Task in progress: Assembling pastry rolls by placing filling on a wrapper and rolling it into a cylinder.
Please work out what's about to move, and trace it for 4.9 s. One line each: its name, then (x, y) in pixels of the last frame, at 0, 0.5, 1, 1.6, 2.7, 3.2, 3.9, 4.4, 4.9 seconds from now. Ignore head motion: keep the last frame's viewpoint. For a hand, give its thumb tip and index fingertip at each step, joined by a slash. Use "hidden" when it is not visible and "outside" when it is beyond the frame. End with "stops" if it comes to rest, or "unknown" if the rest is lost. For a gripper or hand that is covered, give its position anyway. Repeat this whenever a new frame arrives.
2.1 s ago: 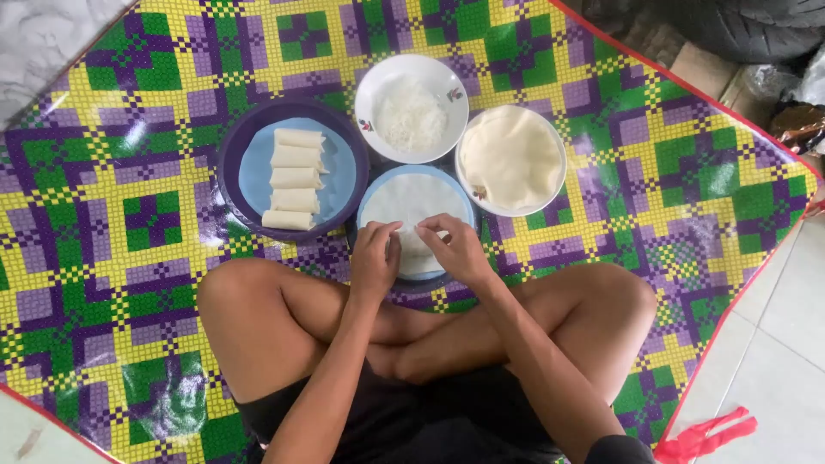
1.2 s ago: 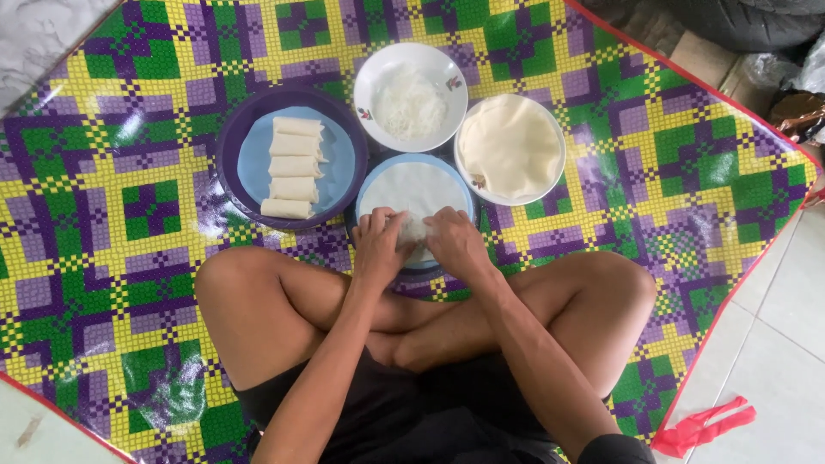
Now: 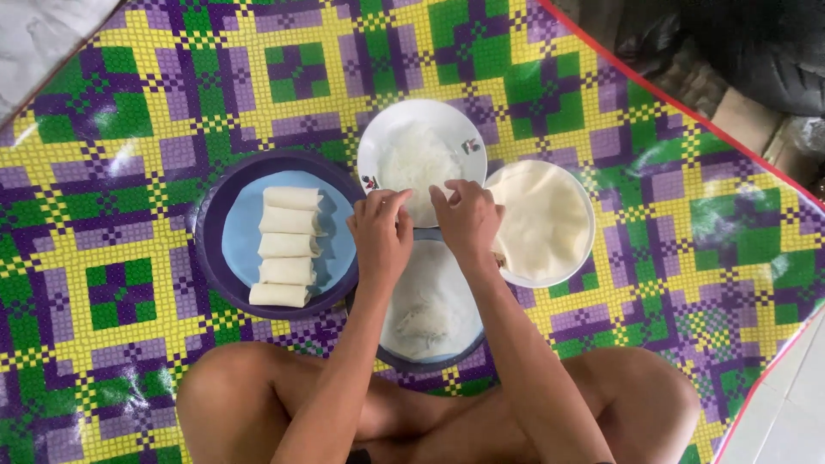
left hand: (400, 211)/(411, 197) (396, 214)/(406, 200) (379, 325)/(397, 317) (387, 328)/(393, 314) (419, 325)/(426, 316) (412, 307)/(422, 292) (411, 305)/(418, 287) (403, 334)/(410, 300) (421, 336)/(415, 332)
right hand: (438, 189)/(446, 190) (458, 179)/(455, 183) (481, 281)/(466, 286) (470, 330)/(462, 334) (461, 322)/(460, 318) (458, 287)/(465, 294) (459, 243)/(460, 247) (457, 318)/(447, 301) (449, 332)/(448, 298)

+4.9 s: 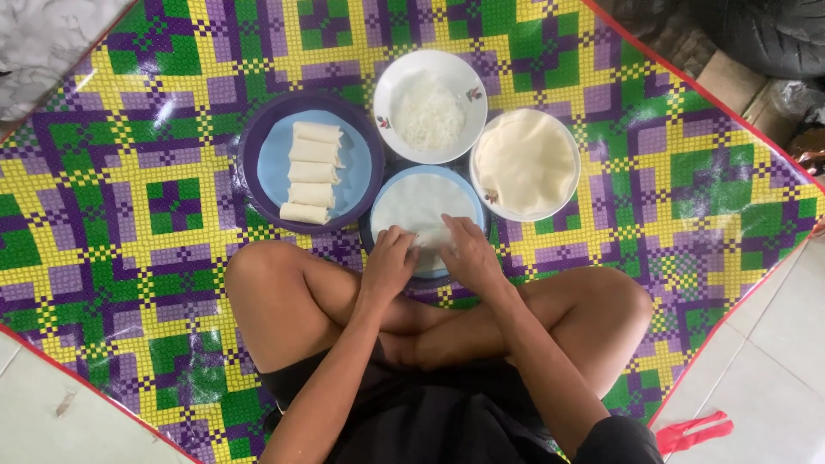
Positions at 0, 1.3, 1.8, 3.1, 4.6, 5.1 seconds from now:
left hand: (419, 248)/(414, 245) (398, 244)/(402, 230) (418, 251)/(415, 238) (401, 174)/(408, 167) (410, 243)/(412, 219) (417, 243)/(417, 225)
right hand: (442, 246)/(443, 218) (424, 246)/(417, 233) (436, 247)/(425, 232) (441, 163)/(443, 158) (450, 231)/(444, 231) (444, 242)/(438, 227)

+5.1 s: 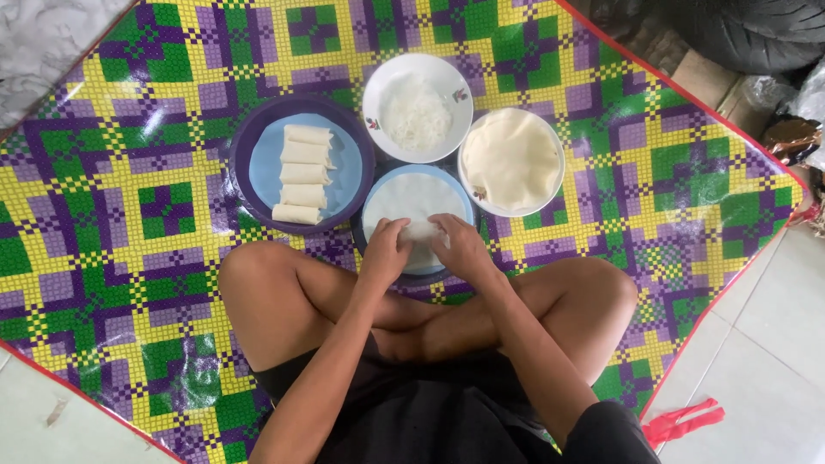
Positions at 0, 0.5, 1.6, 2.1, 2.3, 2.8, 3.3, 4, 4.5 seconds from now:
left hand: (408, 239)/(408, 222) (407, 244)/(405, 231) (407, 238)/(403, 216) (411, 240)/(405, 222) (406, 242)/(398, 222) (402, 245)/(398, 223) (407, 238)/(399, 227) (413, 239)/(410, 214) (392, 239)/(392, 216)

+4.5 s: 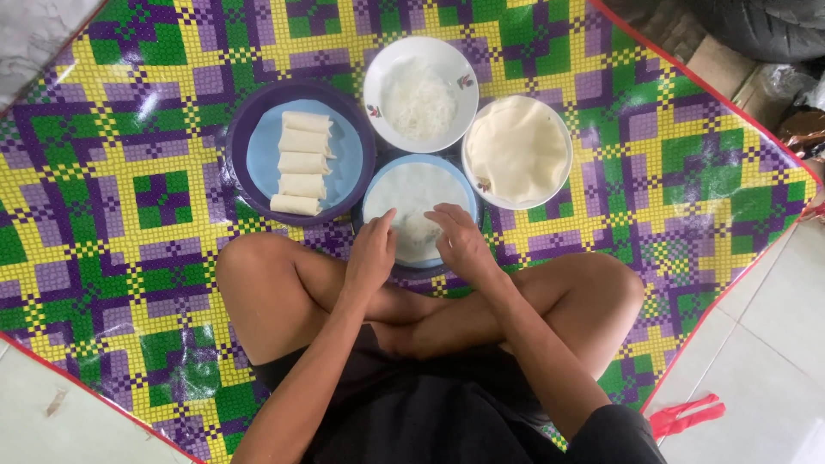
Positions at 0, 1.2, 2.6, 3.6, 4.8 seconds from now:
left hand: (394, 233)/(394, 209) (404, 238)/(399, 220) (407, 237)/(403, 240) (408, 237)/(403, 230) (400, 229)/(398, 239)
right hand: (446, 233)/(426, 216) (447, 236)/(443, 211) (451, 227)/(440, 219) (459, 221)/(456, 215) (446, 221)/(438, 217)

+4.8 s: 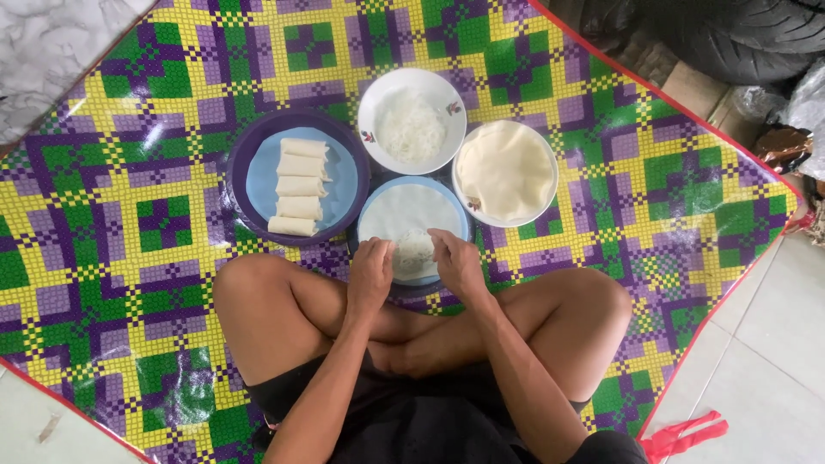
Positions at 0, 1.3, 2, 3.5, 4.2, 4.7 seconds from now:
left hand: (392, 246)/(390, 256) (406, 236)/(405, 238) (439, 223)/(435, 233) (395, 216)/(397, 222) (391, 222)/(394, 229) (390, 171)/(391, 165)
right hand: (437, 238)/(429, 234) (433, 237)/(429, 237) (457, 225)/(449, 239) (460, 220)/(453, 229) (419, 260)/(417, 232) (426, 195)/(423, 184)

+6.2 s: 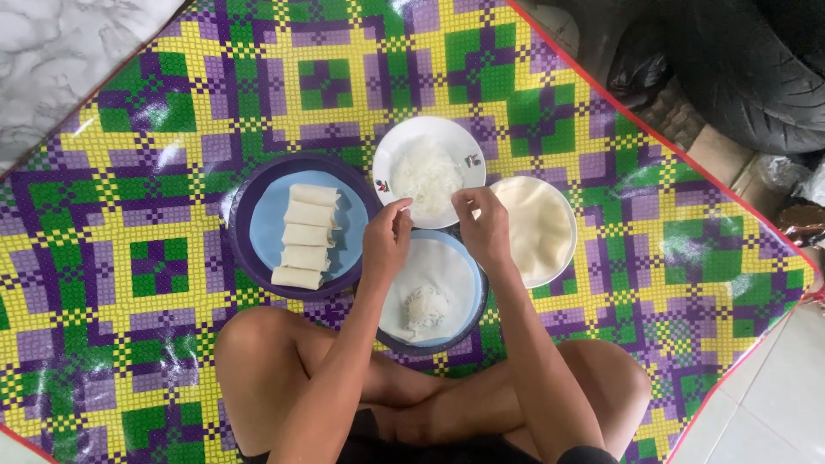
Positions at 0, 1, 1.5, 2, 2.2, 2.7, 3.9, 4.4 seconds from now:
left hand: (404, 213)/(413, 201) (443, 300)/(447, 292) (415, 313)/(420, 300) (409, 316)/(421, 296) (414, 317)/(424, 295) (422, 309)/(432, 291) (412, 328)/(412, 301) (408, 315)/(403, 290)
right hand: (460, 195)/(455, 199) (457, 301)/(449, 306) (442, 312)/(442, 309) (451, 312)/(435, 304) (442, 311)/(439, 299) (454, 311)/(438, 300) (446, 324)/(440, 297) (444, 319)/(443, 287)

